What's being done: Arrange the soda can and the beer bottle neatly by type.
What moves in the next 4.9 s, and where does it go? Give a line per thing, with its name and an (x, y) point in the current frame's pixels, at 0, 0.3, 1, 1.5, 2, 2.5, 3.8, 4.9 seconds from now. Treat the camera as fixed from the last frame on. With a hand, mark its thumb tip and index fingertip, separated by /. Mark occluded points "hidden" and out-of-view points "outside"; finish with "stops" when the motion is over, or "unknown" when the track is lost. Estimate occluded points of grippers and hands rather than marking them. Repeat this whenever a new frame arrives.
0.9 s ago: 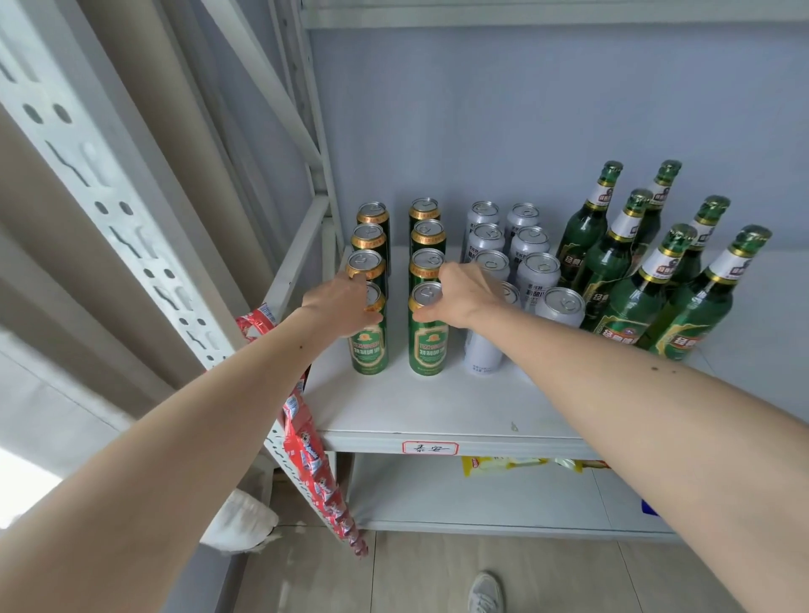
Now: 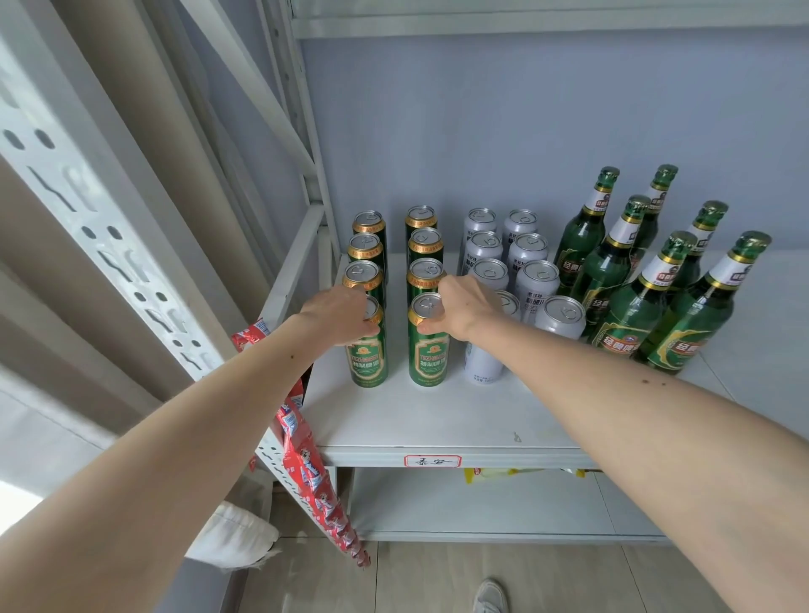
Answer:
green can with gold rim: (367, 350) (366, 350) (377, 335) stops
left hand: (376, 322)/(355, 308) (376, 324)/(355, 307) (371, 271)/(349, 268) (375, 279)/(358, 270) (376, 283)/(365, 264) (367, 242)/(355, 232) (380, 235)/(372, 220) (486, 246)/(482, 239)
right hand: (416, 330)/(441, 310) (417, 330)/(443, 309) (418, 282)/(455, 278) (414, 279)/(435, 260) (415, 281)/(432, 267) (418, 243)/(440, 231) (424, 242)/(433, 231) (522, 252)/(535, 241)

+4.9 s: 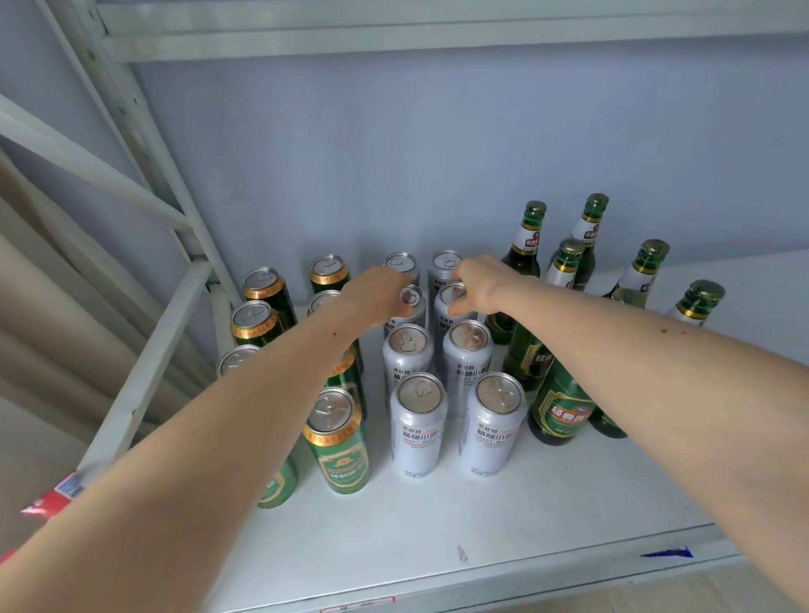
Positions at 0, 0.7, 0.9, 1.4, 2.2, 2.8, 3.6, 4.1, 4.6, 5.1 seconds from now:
white can: (418, 426) (418, 426) (418, 426) (418, 426) (418, 426) (418, 431) (417, 433) (417, 437) (418, 441) (418, 445)
white can: (492, 425) (492, 425) (492, 425) (492, 425) (492, 425) (480, 416) stops
left hand: (406, 305)/(400, 296) (411, 304)/(416, 280) (413, 309)/(411, 284) (412, 349)/(406, 334) (420, 349)/(413, 324) (432, 428)/(417, 394) (430, 430)/(416, 387) (433, 428)/(420, 368) (434, 432)/(424, 373) (438, 438)/(427, 370)
right hand: (448, 309)/(463, 291) (452, 306)/(470, 296) (455, 310)/(476, 301) (451, 363)/(475, 327) (459, 354)/(480, 327) (496, 438)/(500, 384) (495, 424)/(497, 379) (496, 431)/(501, 386) (500, 420)/(498, 377) (510, 419)/(516, 378)

